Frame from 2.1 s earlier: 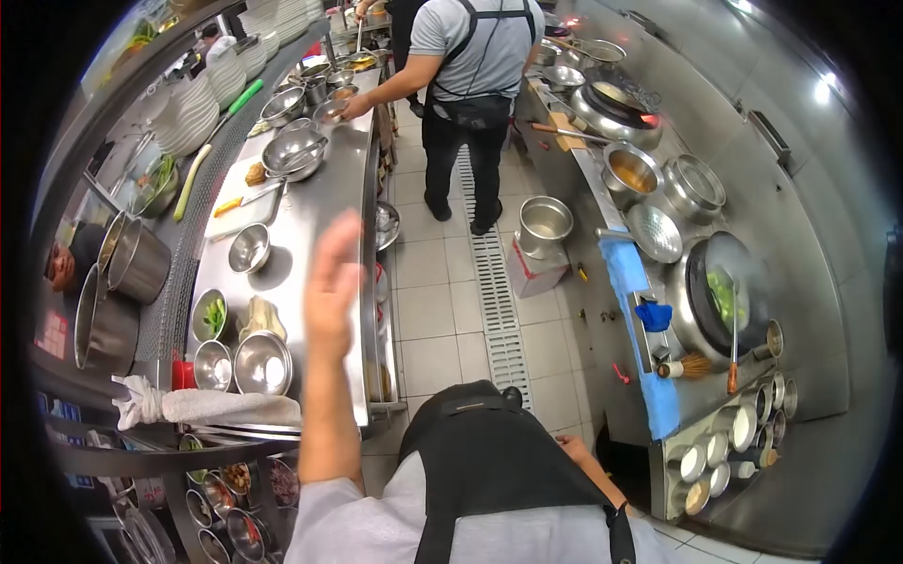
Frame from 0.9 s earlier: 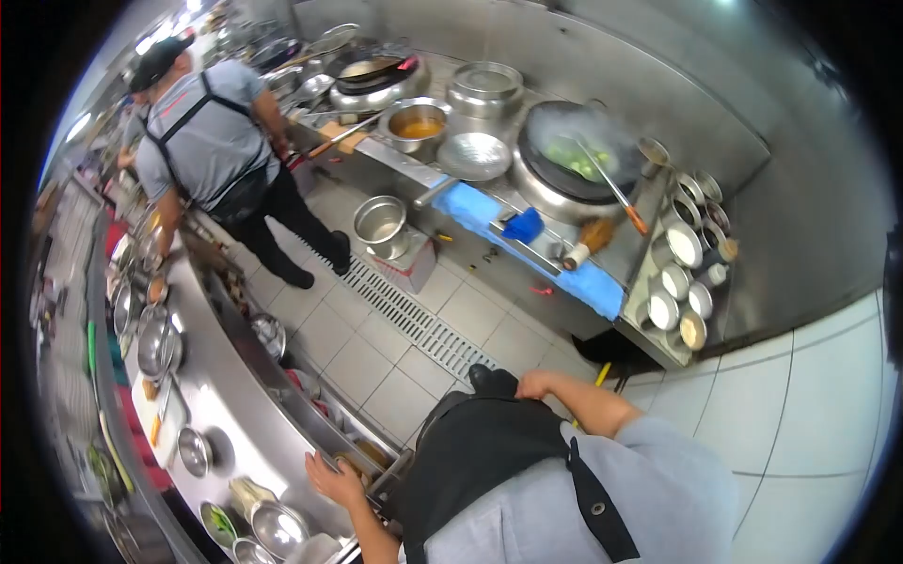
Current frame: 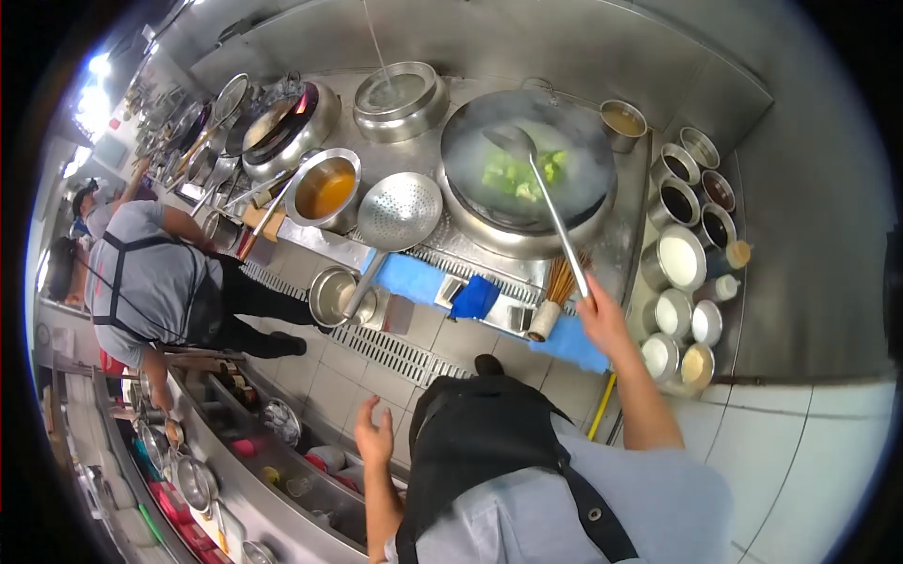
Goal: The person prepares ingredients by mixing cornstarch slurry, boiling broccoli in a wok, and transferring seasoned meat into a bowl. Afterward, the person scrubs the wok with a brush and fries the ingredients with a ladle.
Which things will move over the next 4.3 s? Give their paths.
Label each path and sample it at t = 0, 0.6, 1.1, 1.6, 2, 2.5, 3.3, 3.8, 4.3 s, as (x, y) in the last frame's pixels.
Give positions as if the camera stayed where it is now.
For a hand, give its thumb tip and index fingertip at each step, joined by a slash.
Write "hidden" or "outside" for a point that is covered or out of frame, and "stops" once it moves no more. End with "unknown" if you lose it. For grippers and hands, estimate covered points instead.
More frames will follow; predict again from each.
long steel ladle with wooden handle: (547, 204) (591, 198) (536, 188) (555, 189) (553, 205) (542, 204) (546, 200) (531, 199) (541, 189)
broccoli florets: (522, 172) (522, 172) (509, 171) (529, 148) (506, 171) (521, 157) (491, 172) (522, 165) (513, 165)
left hand: (382, 409)/(372, 397) (484, 273)/(483, 254) (508, 218)/(508, 212) (507, 215)/(502, 213) (508, 216)/(503, 213) (502, 216)/(497, 212) (478, 300)/(461, 275) (455, 313)/(442, 293) (421, 427)/(424, 425)
right hand: (575, 303)/(582, 270) (589, 261)/(602, 240) (558, 287)/(565, 251) (568, 271)/(581, 243) (559, 263)/(560, 254) (572, 301)/(574, 266) (568, 243)/(556, 232) (564, 290)/(569, 252) (564, 273)/(570, 239)

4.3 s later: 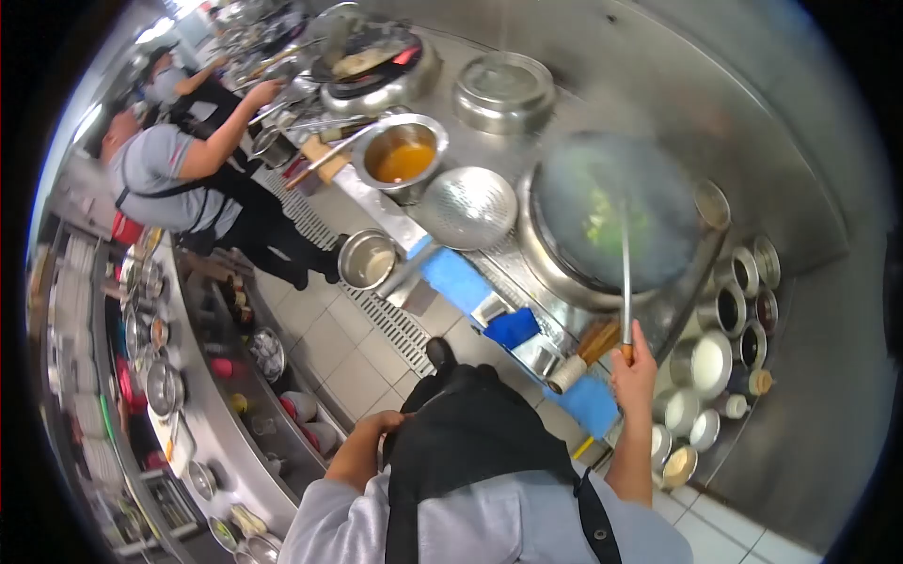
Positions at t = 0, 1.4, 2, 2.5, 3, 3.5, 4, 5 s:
long steel ladle with wooden handle: (625, 261) (614, 298) (614, 298) (614, 298) (614, 298) (614, 298) hidden hidden
small steel bowl of seasoned meat: hidden (149, 284) (149, 284) (149, 284) (149, 284) (149, 284) (149, 284) (179, 340)
left hand: (408, 424)/(411, 421) (269, 481)/(267, 475) (268, 482)/(265, 475) (271, 480)/(268, 476) (274, 482)/(268, 475) (258, 472)/(241, 463) (212, 409)/(200, 404) (212, 413)/(200, 409)
right hand: (612, 350)/(630, 319) (480, 434)/(490, 425) (489, 444)/(501, 434) (436, 469)/(442, 460) (421, 459)/(436, 448) (359, 411)/(368, 411) (169, 318)/(173, 320) (189, 325)/(191, 325)

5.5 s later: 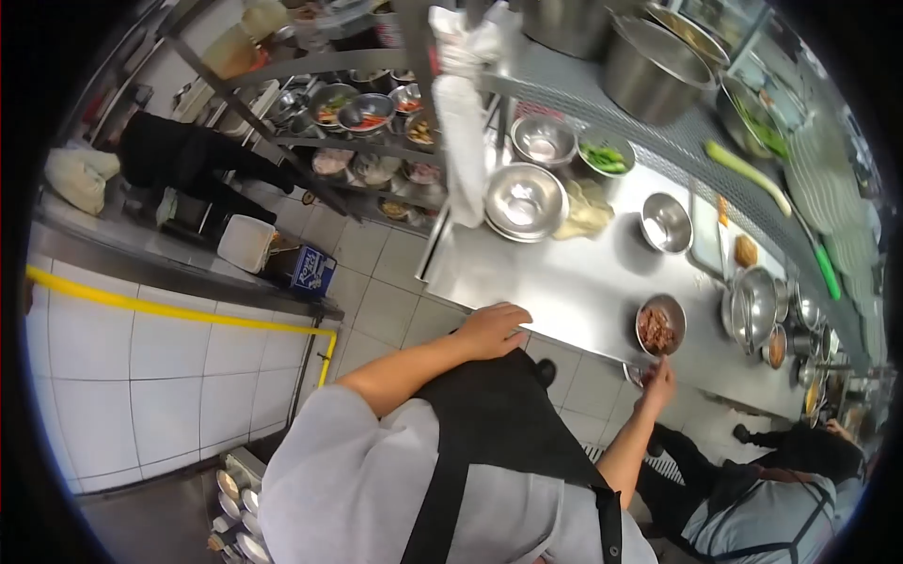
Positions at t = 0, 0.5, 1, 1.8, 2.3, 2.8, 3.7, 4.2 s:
steel bowl of carrot strips: (367, 116) (367, 116) (367, 116) (361, 94) (401, 97) stops
metal spoon: hidden hidden hidden (409, 137) (414, 139) (396, 167) (379, 175) (370, 180)
left hand: (519, 332)/(525, 317) (373, 262)/(369, 247) (332, 136)/(330, 116) (345, 96)/(345, 91) (367, 106)/(370, 100) (379, 126)/(384, 125) (376, 127)/(377, 127) (373, 126)/(374, 127)
right hand: (658, 354)/(652, 362) (434, 246)/(438, 216) (381, 136)/(387, 126) (415, 139)/(415, 138) (420, 146)/(422, 146) (411, 193)/(409, 187) (634, 377)/(641, 368) (383, 205)/(387, 197)

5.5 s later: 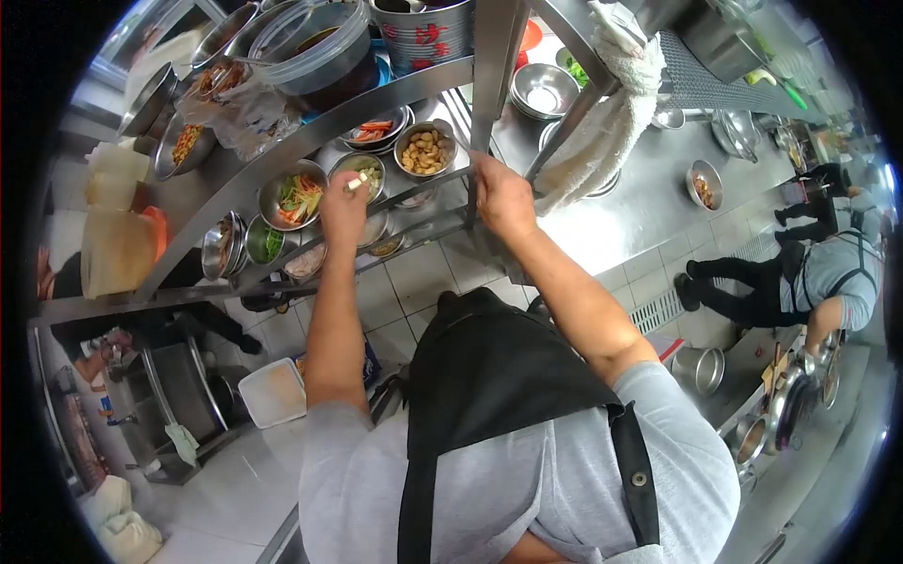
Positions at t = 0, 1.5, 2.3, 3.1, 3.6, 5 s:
metal spoon: (457, 144) (562, 248) (740, 218) (678, 240) (448, 149) hidden
pinch of pale scallion pieces: (356, 182) (467, 244) (727, 188) (722, 185) hidden hidden
left hand: (363, 180)/(354, 176) (456, 242)/(449, 233) (715, 185)/(712, 174) (639, 244)/(643, 230) (468, 309)/(466, 301) (658, 455)/(662, 445)
right hand: (477, 168)/(471, 149) (604, 262)/(588, 255) (743, 232)/(739, 223) (699, 272)/(690, 261) (473, 173)/(463, 152) (633, 551)/(634, 555)

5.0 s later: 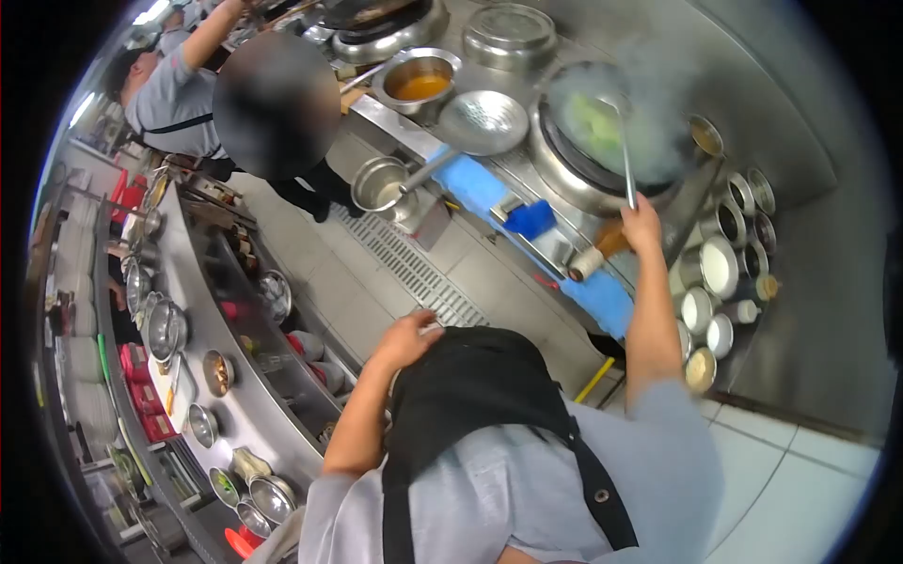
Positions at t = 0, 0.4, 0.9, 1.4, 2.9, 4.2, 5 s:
long steel ladle with wooden handle: (626, 162) (611, 158) (622, 148) (656, 180) (631, 189) (534, 51) (640, 57)
large black wok: (614, 130) (614, 130) (614, 130) (614, 130) (620, 124) (502, 115) (570, 100)
dark blue cloth: (531, 219) (534, 216) (546, 228) (467, 200) (572, 171) (451, 199) (520, 176)
broccoli florets: (595, 124) (595, 124) (595, 124) (595, 124) (595, 124) (472, 120) (477, 129)
left hand: (436, 328)/(428, 313) (515, 226)/(511, 203) (538, 221)/(536, 201) (473, 163)/(487, 174) (586, 148)/(585, 153) (433, 162)/(439, 172) (509, 145)/(515, 157)
right hand: (621, 203)/(629, 189) (615, 217)/(623, 202) (605, 165)/(623, 162) (627, 218)/(644, 209) (607, 263)/(624, 246) (558, 74)/(567, 55) (649, 113)/(658, 118)

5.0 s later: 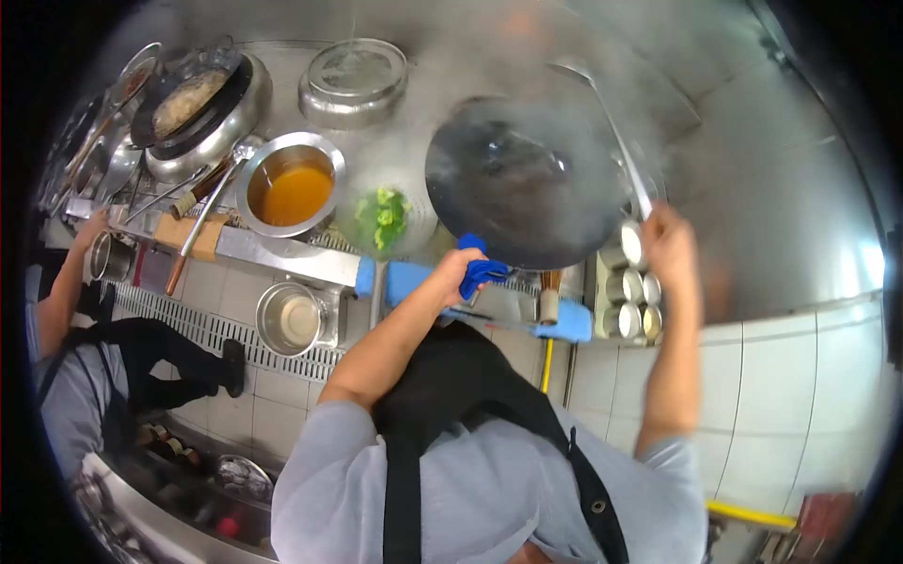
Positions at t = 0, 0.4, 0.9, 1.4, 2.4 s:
long steel ladle with wooden handle: (621, 148) (570, 230) (387, 192) (378, 199) (573, 204)
large black wok: (525, 183) (538, 159) (523, 155) (523, 155) (556, 164)
dark blue cloth: (478, 268) (510, 227) (446, 300) (351, 336) (521, 230)
left hand: (479, 254)/(488, 262) (512, 213)/(514, 220) (441, 285)/(443, 281) (336, 319)/(343, 311) (523, 211)/(521, 217)
right hand: (645, 218)/(649, 217) (559, 309)/(559, 301) (429, 235)/(415, 223) (419, 241)/(397, 235) (583, 277)/(586, 255)

